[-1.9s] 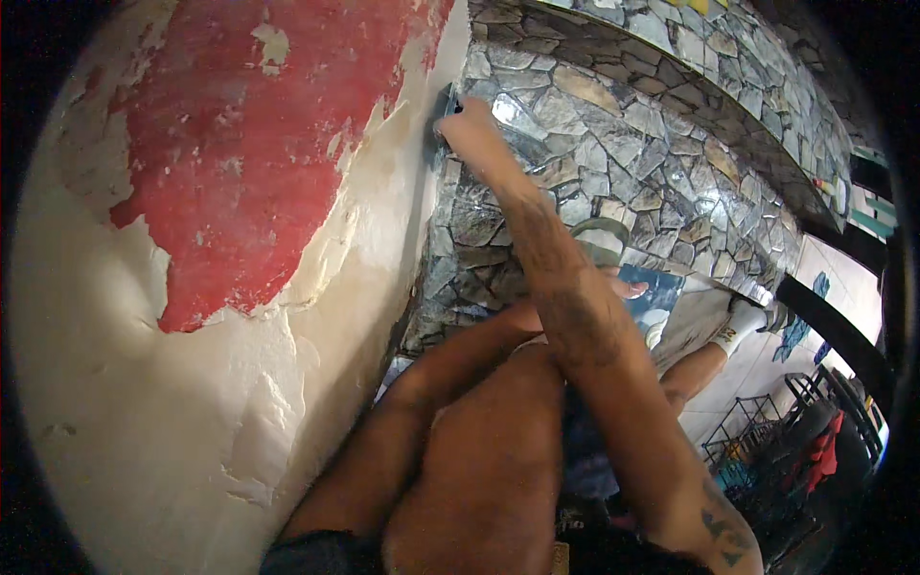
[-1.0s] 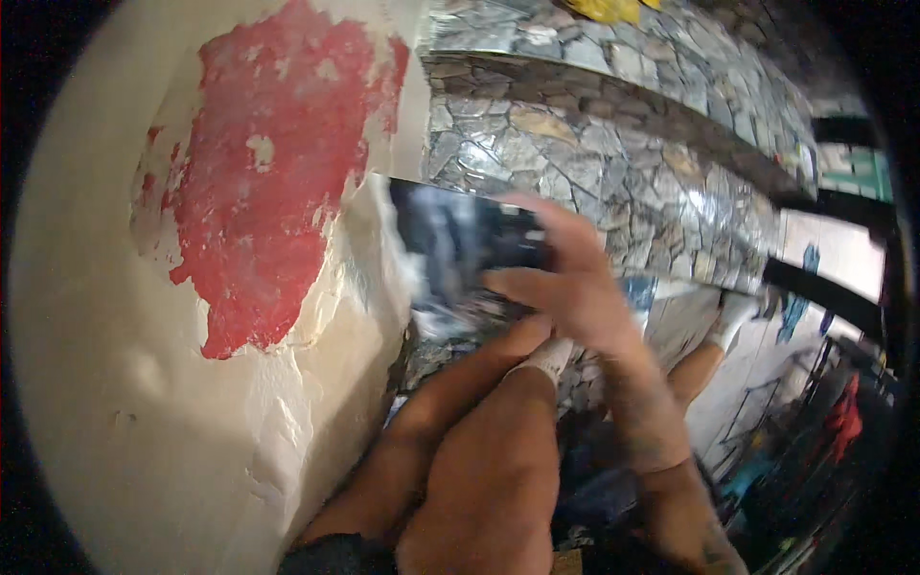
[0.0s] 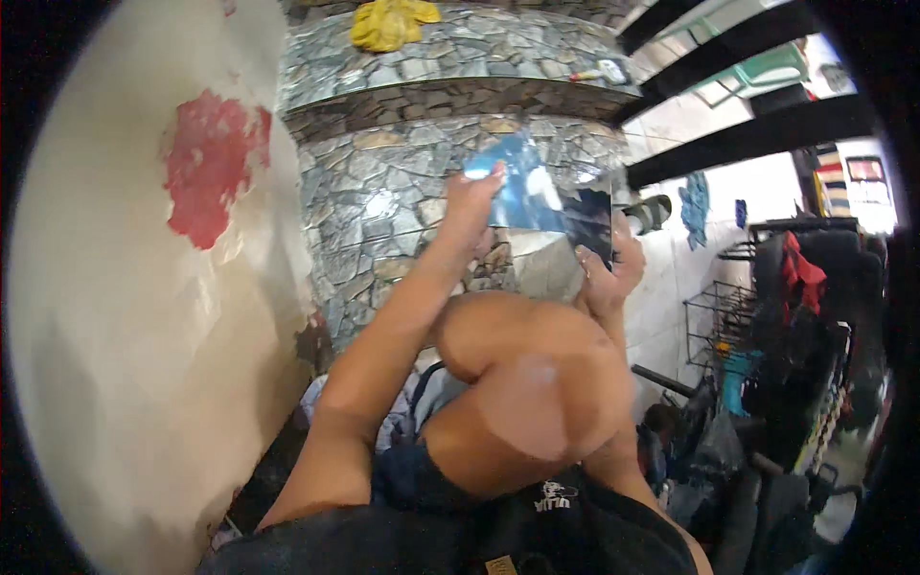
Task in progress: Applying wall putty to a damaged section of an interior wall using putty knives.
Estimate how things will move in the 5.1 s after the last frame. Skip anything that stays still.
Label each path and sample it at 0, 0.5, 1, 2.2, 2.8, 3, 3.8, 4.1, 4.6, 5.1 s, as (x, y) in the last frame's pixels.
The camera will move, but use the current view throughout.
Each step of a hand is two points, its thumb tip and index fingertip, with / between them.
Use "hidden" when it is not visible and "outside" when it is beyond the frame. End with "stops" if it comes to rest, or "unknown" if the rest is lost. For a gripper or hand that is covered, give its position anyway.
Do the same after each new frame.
dark blue steel putty knife: (586, 220) (578, 269) (629, 253) (682, 243) (758, 374) outside (726, 182) (656, 297) (646, 285) (619, 239)
blue steel putty knife: (513, 185) (526, 204) (513, 212) outside (535, 60) (551, 40) (598, 85) (417, 39) (700, 157) (652, 213)
left hand: (507, 171)/(512, 170) (511, 185)/(511, 189) (500, 189)/(505, 194) outside (506, 42)/(521, 44) (502, 23)/(519, 30) (597, 65)/(589, 66) (418, 28)/(411, 38) (692, 137)/(679, 139) (642, 198)/(627, 200)
right hand: (591, 252)/(602, 223) (572, 271)/(575, 255) (606, 314)/(600, 289) (701, 265)/(694, 249) (746, 436)/(729, 389) outside (729, 196)/(732, 193) (660, 304)/(661, 303) (661, 298)/(657, 294) (619, 222)/(622, 221)

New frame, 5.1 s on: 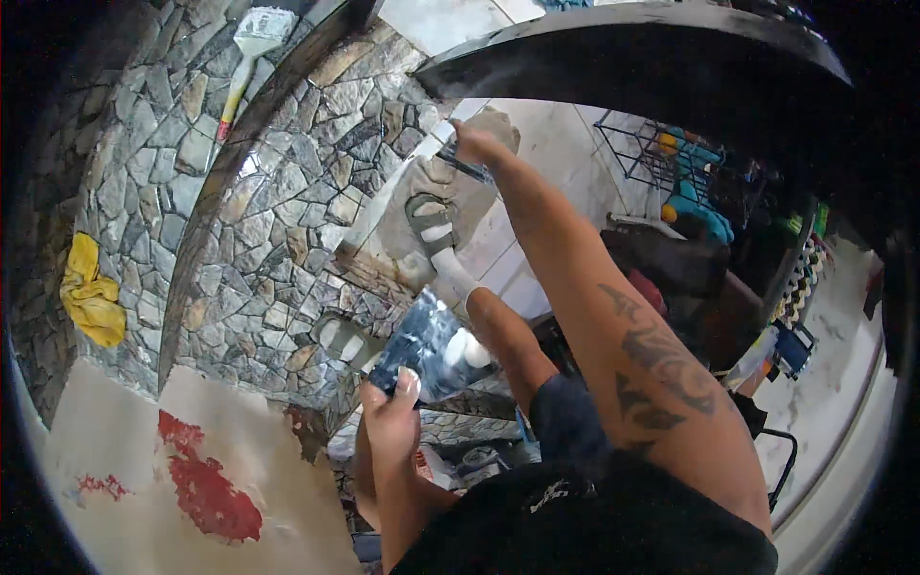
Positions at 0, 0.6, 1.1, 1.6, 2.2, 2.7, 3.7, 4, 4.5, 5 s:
dark blue steel putty knife: (463, 161) (457, 231) hidden hidden hidden hidden hidden hidden hidden hidden
blue steel putty knife: (433, 351) (366, 362) hidden hidden hidden hidden hidden hidden hidden hidden
left hand: (407, 370)/(396, 358) (331, 396)/(341, 389) unknown
right hand: (451, 142)/(458, 127) (464, 241)/(459, 230) unknown

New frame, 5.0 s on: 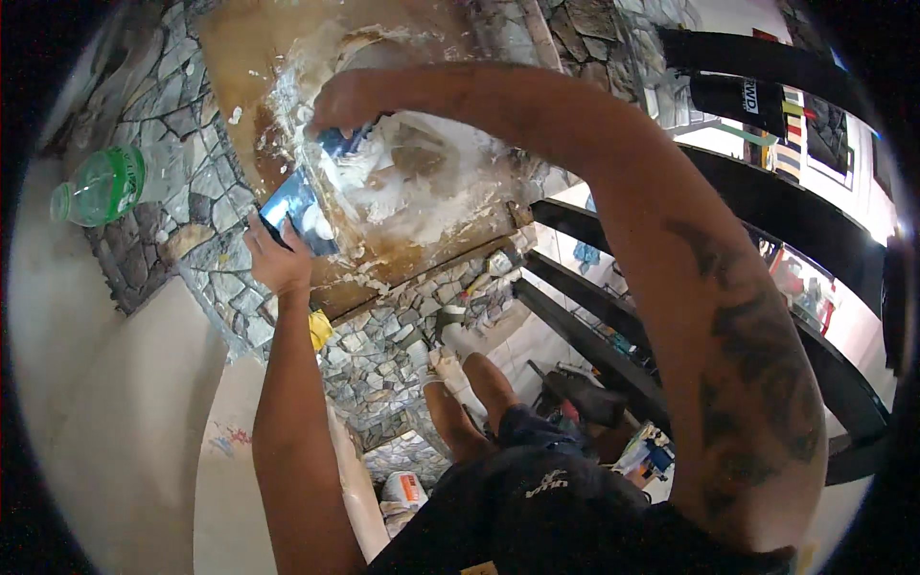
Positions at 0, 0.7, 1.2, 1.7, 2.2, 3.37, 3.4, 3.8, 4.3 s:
dark blue steel putty knife: (342, 139) (405, 142) (411, 176) (468, 183) (391, 120) (388, 175) (385, 168) (378, 149) (378, 166)
right hand: (329, 135)/(299, 137) (412, 175)/(394, 157) (445, 201)/(427, 181) (480, 183)/(482, 175) (407, 138)/(401, 113) (416, 176)/(398, 170) (413, 171)/(396, 165) (399, 164)/(383, 156) (395, 179)/(386, 161)

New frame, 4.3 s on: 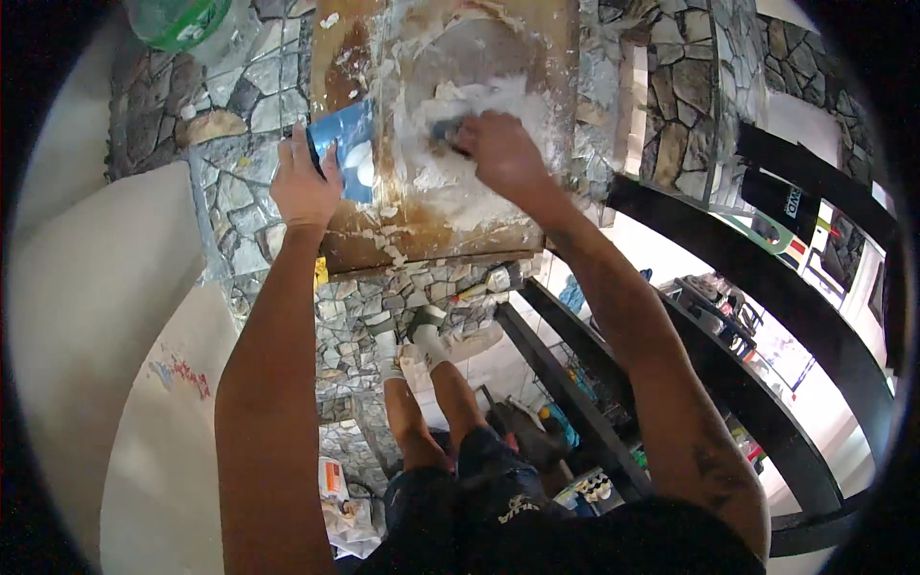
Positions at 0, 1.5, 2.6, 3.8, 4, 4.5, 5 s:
dark blue steel putty knife: (450, 132) (443, 130) (490, 29) (441, 148) (447, 168) stops
blue steel putty knife: (344, 149) (343, 150) (345, 148) (345, 151) (338, 151) (374, 306) (404, 431)
left hand: (333, 150)/(301, 125) (331, 147)/(299, 125) (331, 148)/(301, 123) (322, 146)/(298, 124) (317, 149)/(270, 137) (355, 327)/(334, 316) (361, 459)/(366, 445)
right hand: (462, 152)/(459, 131) (474, 143)/(446, 128) (497, 24)/(517, 0) (465, 176)/(464, 153) (511, 189)/(519, 138) (500, 333)/(513, 306) (506, 370)/(505, 361)

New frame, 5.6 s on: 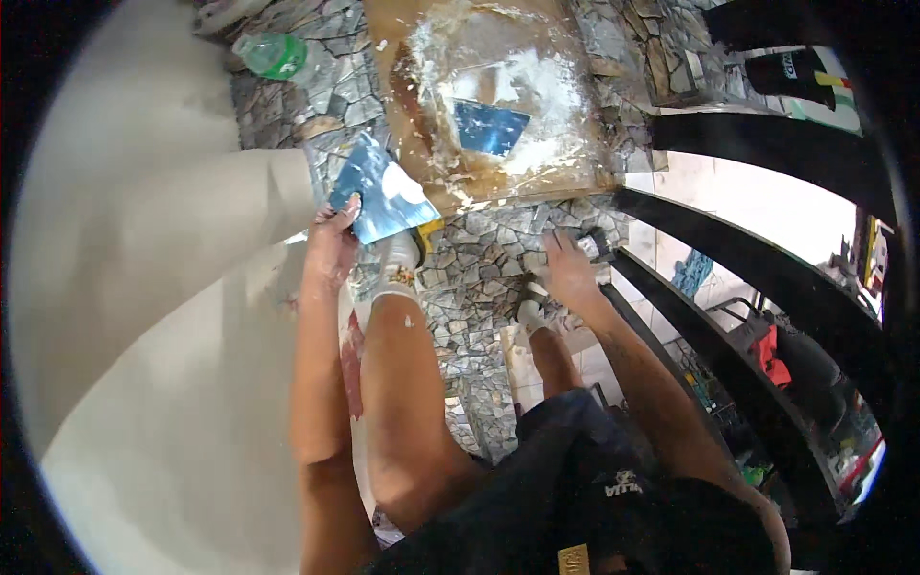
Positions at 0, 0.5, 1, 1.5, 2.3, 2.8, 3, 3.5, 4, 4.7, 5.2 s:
dark blue steel putty knife: (489, 126) (477, 109) (492, 94) (491, 116) (506, 106) (511, 96) (499, 89) (518, 111) (478, 146) (536, 115) (496, 122)
blue steel putty knife: (381, 191) (398, 114) (406, 107) (455, 80) (440, 88) (432, 82) (464, 92) (441, 91) (444, 119) (444, 107) (444, 109)
left hand: (360, 205)/(362, 197) (383, 119)/(386, 112) (399, 101)/(396, 114) (450, 85)/(437, 96) (437, 88)/(428, 104) (429, 84)/(415, 104) (462, 109)/(452, 116) (439, 95)/(430, 107) (429, 108)/(430, 114) (428, 131)/(430, 120) (439, 140)/(434, 131)
right hand: (550, 270)/(550, 240) (477, 144)/(470, 120) (508, 99)/(504, 93) (491, 108)/(502, 111) (513, 110)/(523, 104) (509, 95)/(530, 88) (495, 92)/(513, 83) (524, 107)/(532, 94) (511, 167)/(481, 146) (568, 117)/(548, 101) (540, 118)/(515, 105)

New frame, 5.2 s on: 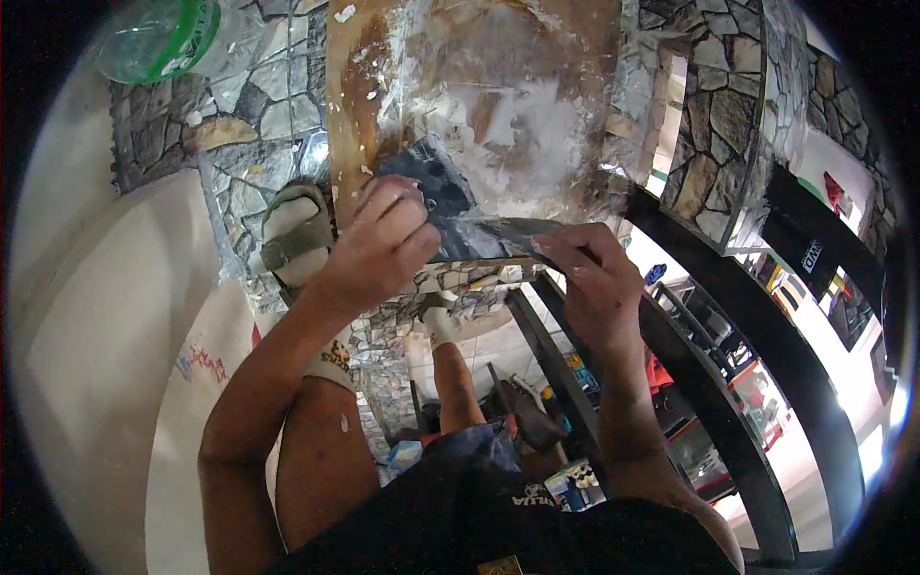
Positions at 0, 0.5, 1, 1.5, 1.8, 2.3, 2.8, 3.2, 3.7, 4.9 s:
dark blue steel putty knife: (506, 234) (483, 195) (530, 168) (575, 178) (490, 231) (459, 167) (469, 163) (475, 197) (481, 239) (516, 223)
blue steel putty knife: (438, 194) (461, 234) (438, 180) (438, 170) (427, 170) (428, 201) (431, 213) (440, 218) (414, 203) (443, 220)
left hand: (422, 245)/(420, 236) (427, 270)/(430, 256) (429, 196)/(413, 171) (430, 161)/(412, 142) (417, 166)/(404, 145) (409, 187)/(402, 169) (419, 202)/(400, 172) (430, 206)/(403, 175) (418, 254)/(417, 247) (444, 270)/(455, 247)
right hand: (571, 261)/(552, 244) (537, 220)/(508, 199) (544, 209)/(537, 204) (589, 207)/(600, 191) (512, 281)/(500, 241) (490, 216)/(470, 177) (502, 203)/(479, 162) (518, 203)/(495, 164) (530, 277)/(503, 246) (488, 257)/(486, 231)

